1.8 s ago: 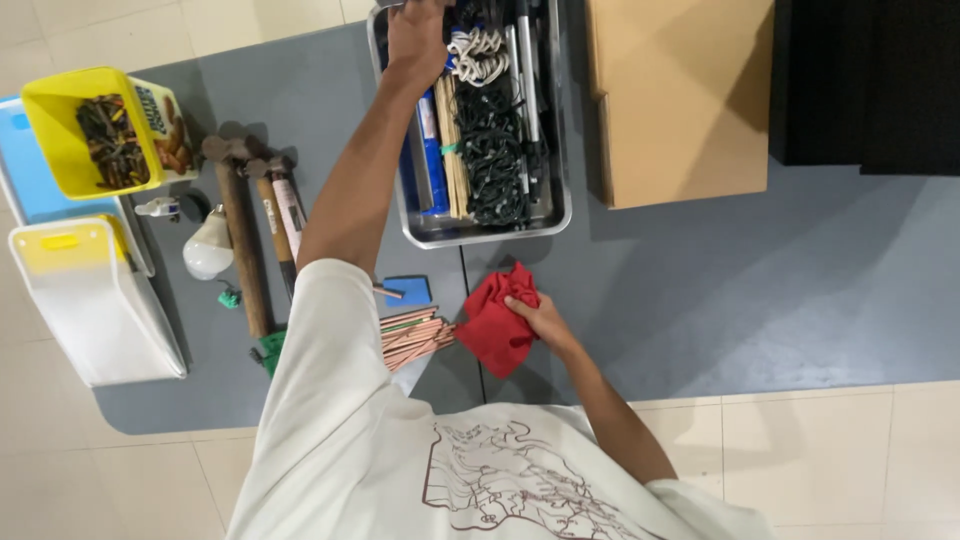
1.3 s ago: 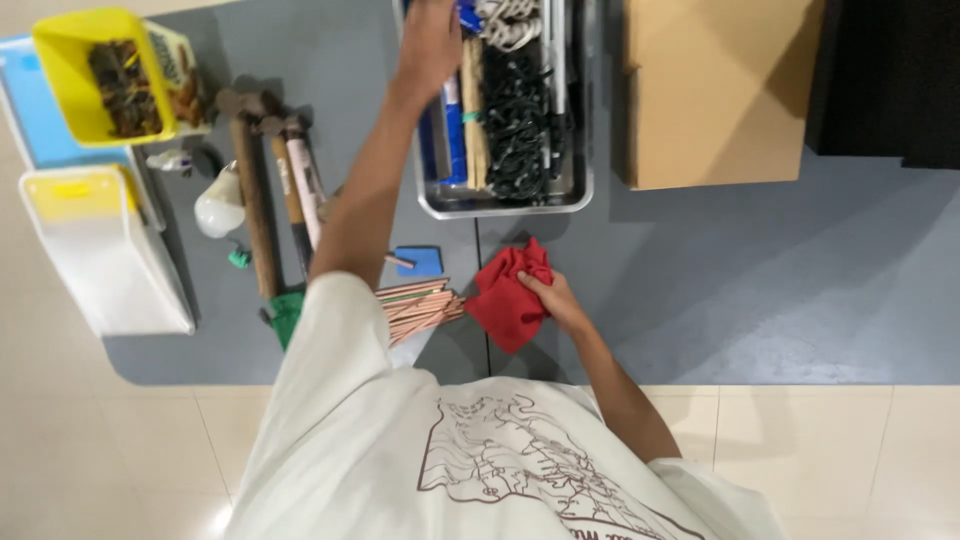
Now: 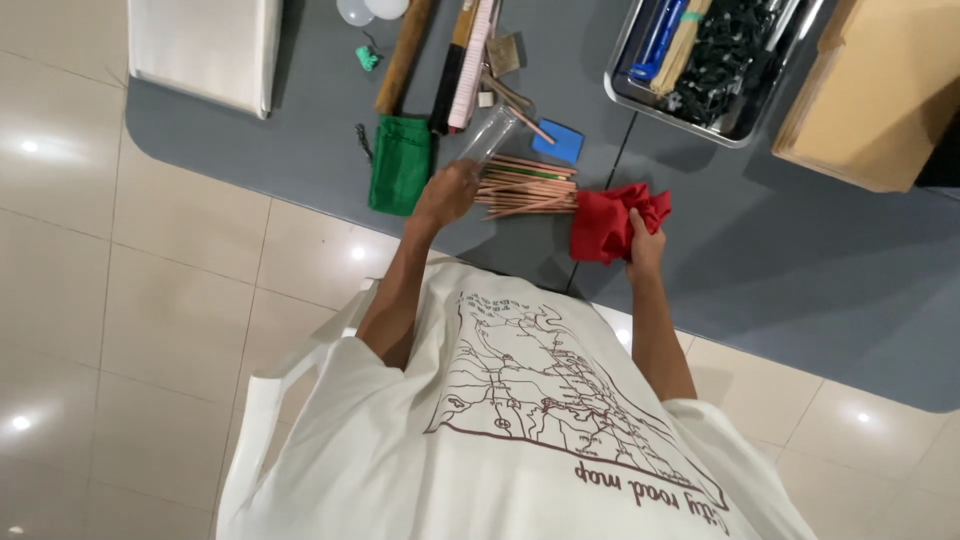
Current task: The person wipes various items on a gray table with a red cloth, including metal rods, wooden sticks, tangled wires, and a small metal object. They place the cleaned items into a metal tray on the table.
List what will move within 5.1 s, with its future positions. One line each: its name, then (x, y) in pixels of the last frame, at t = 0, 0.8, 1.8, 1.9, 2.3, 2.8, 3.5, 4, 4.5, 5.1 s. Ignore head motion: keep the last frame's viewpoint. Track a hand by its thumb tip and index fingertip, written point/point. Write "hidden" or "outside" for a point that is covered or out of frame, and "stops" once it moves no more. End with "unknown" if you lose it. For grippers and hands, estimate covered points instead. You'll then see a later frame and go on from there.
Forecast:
red cloth: (612, 222) (629, 225) (618, 244) (617, 244) (619, 245) (579, 162) (568, 198) (587, 198) (608, 226) (617, 243)
brownish square block: (504, 56) (504, 56) (504, 56) (542, 71) (579, 63) (561, 152) (575, 179) (586, 199) (569, 181) (650, 132)
green fabric pouch: (399, 165) (432, 175) (428, 188) stops
left hand: (472, 175)/(475, 164) (419, 183)/(409, 157) (520, 110)/(513, 63) (524, 108)/(514, 70) (546, 97)/(554, 79) (546, 159)/(562, 138) (539, 212)/(569, 163) (566, 226)/(578, 159) (556, 191)/(545, 166) (594, 169)/(603, 115)
right hand: (634, 207)/(634, 204) (656, 215)/(664, 214) (645, 232)/(657, 231) (644, 234)/(655, 234) (645, 234)/(668, 238) (575, 168)/(593, 152) (558, 195)/(571, 166) (601, 172)/(591, 164) (636, 199)/(624, 194) (626, 218)/(627, 216)

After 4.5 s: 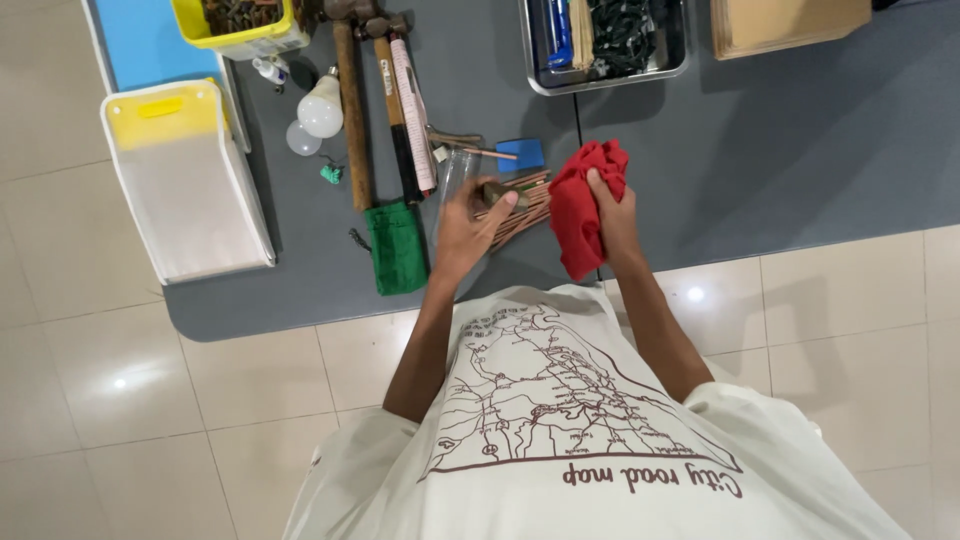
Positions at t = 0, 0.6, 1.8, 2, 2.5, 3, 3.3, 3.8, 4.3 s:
red cloth: (582, 207) (600, 217) (616, 212) (615, 211) (609, 214) (585, 187) (538, 203) (541, 234) (504, 235)
brownish square block: (497, 195) (552, 121) outside outside outside stops
small twisted metal wire bundle: (358, 239) (358, 239) (358, 239) (358, 239) (358, 239) (358, 239) (358, 239) (358, 239) (325, 249)
green fabric pouch: (396, 247) (396, 247) (396, 247) (396, 247) (396, 247) (396, 247) (396, 247) (357, 249) (353, 258)
left hand: (514, 199)/(498, 182) (543, 163)/(528, 114) outside outside (504, 15)/outside (528, 185)/(513, 164) (527, 204)/(524, 174) (377, 235)/(374, 231) (354, 242)/(343, 245)
right hand: (594, 172)/(583, 171) (597, 192)/(600, 189) (615, 209)/(639, 171) (615, 208)/(638, 171) (610, 205)/(636, 168) (578, 170)/(591, 136) (516, 180)/(515, 147) (515, 205)/(517, 186) (482, 207)/(490, 185)

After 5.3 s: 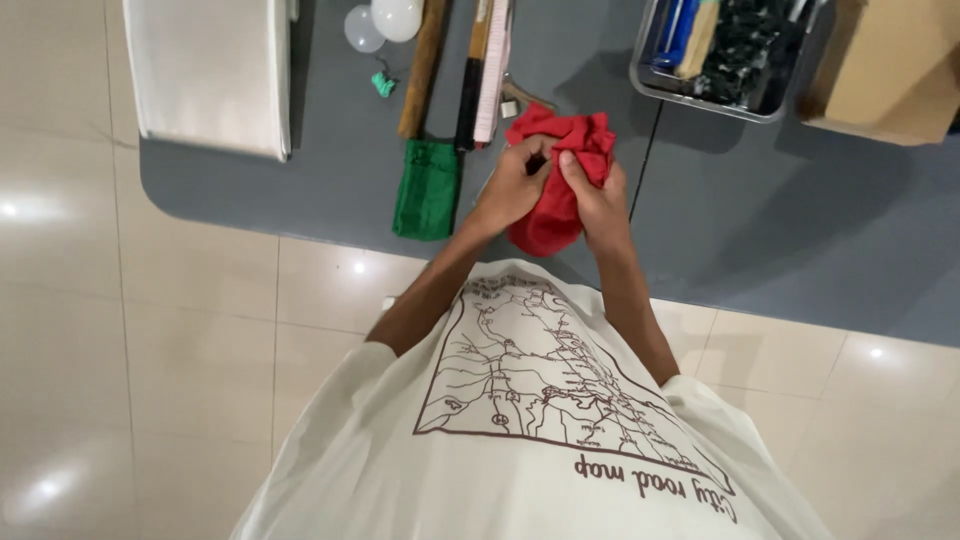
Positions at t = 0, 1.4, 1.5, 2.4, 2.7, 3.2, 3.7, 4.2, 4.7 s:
red cloth: (559, 183) (607, 233) (614, 241) (678, 239) (678, 267) (685, 272) (644, 298) (644, 280) (632, 306)
small twisted metal wire bundle: (537, 160) (590, 180) (609, 196) (656, 250) (654, 259) (661, 269) (654, 235) (651, 238) (637, 246)
left hand: (559, 161)/(562, 158) (598, 187)/(604, 143) (600, 194)/(618, 170) (649, 283)/(657, 218) (644, 277)/(658, 236) (629, 277)/(633, 258) (623, 232)/(616, 228) (644, 265)/(655, 208) (610, 247)/(623, 238)
right hand: (572, 158)/(568, 146) (609, 214)/(629, 203) (624, 225)/(642, 215) (717, 264)/(753, 235) (723, 262)/(761, 227) (802, 246)/(784, 204) (657, 259)/(684, 205) (698, 223)/(698, 209) (684, 259)/(664, 226)

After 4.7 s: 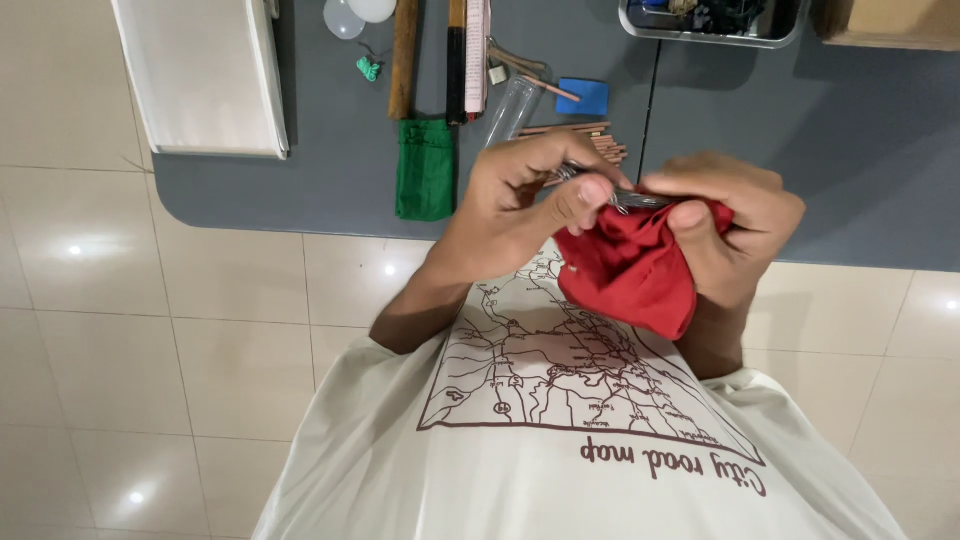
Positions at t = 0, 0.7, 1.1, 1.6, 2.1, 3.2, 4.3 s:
red cloth: (633, 266) (606, 263) (603, 257) (605, 274) (609, 251) (636, 180) (621, 187)
small twisted metal wire bundle: (618, 193) (604, 185) (600, 179) (605, 186) (596, 168) (601, 164) (597, 145)
left hand: (598, 201)/(616, 191) (604, 166)/(594, 163) (600, 153)/(598, 161) (586, 139)/(603, 189) (604, 174)/(599, 157) (605, 180)/(605, 163) (602, 143)/(590, 132)
right hand: (684, 207)/(664, 174) (621, 229)/(644, 189) (624, 209)/(633, 181) (645, 200)/(626, 196) (644, 166)/(633, 192) (619, 168)/(643, 147) (614, 156)/(635, 135)

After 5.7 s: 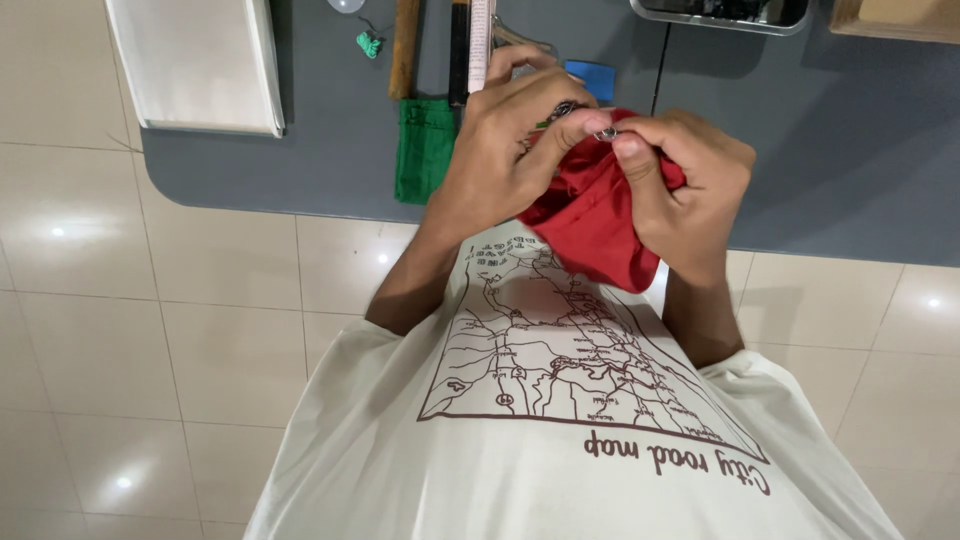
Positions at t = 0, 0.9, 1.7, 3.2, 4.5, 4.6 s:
red cloth: (597, 207) (625, 159) (594, 214) (602, 237) (666, 175) (668, 182)
small twisted metal wire bundle: (591, 123) (597, 115) (586, 110) (613, 116) (648, 136) (652, 149)
left hand: (601, 122)/(593, 114) (591, 88)/(569, 126) (597, 88)/(565, 107) (626, 103)/(588, 124) (642, 142)/(649, 112) (650, 158)/(651, 131)
right hand: (616, 131)/(622, 130) (622, 131)/(647, 115) (606, 136)/(612, 120) (623, 152)/(627, 138) (667, 138)/(683, 127) (668, 141)/(691, 132)

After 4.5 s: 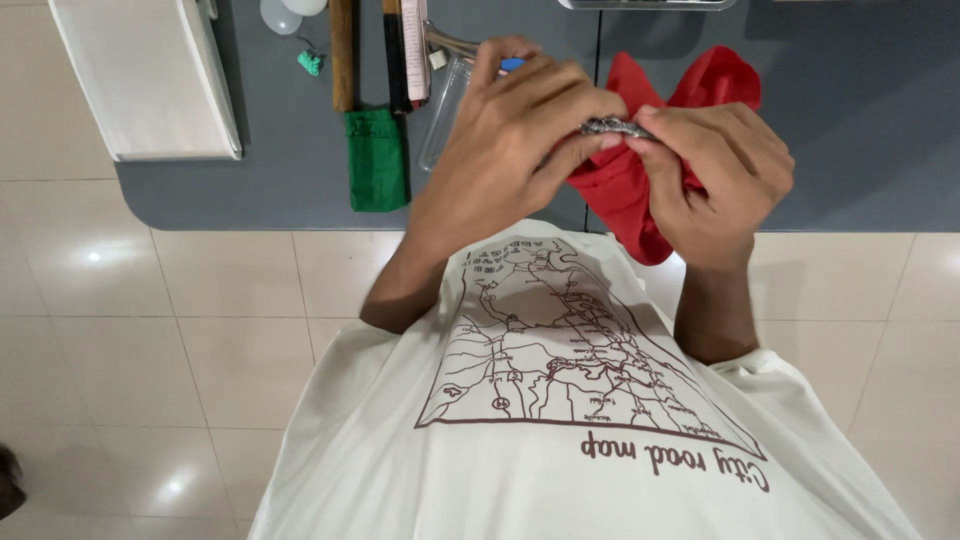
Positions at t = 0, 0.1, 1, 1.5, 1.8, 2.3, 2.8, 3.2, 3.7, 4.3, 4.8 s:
red cloth: (638, 165) (639, 173) (639, 204) (627, 224) (615, 228) (614, 209) (611, 175) (575, 231) (580, 282) (603, 289) (603, 295)
small twisted metal wire bundle: (614, 127) (618, 141) (609, 153) (607, 162) (598, 178) (597, 144) (598, 142) (590, 147) (588, 153) (593, 129) (578, 140)
left hand: (607, 135)/(610, 105) (615, 151)/(613, 124) (609, 174)/(609, 149) (610, 183)/(605, 155) (602, 190)/(587, 168) (575, 164)/(580, 114) (577, 148)/(592, 120) (577, 148)/(584, 130) (572, 148)/(580, 133) (587, 125)/(595, 107) (581, 137)/(569, 112)
right hand: (636, 127)/(649, 115) (636, 131)/(656, 120) (624, 152)/(639, 118) (637, 157)/(648, 142) (621, 164)/(638, 154) (655, 144)/(670, 134) (606, 144)/(628, 131) (601, 163)/(611, 158) (613, 168)/(595, 196) (629, 143)/(610, 190) (616, 174)/(580, 220)

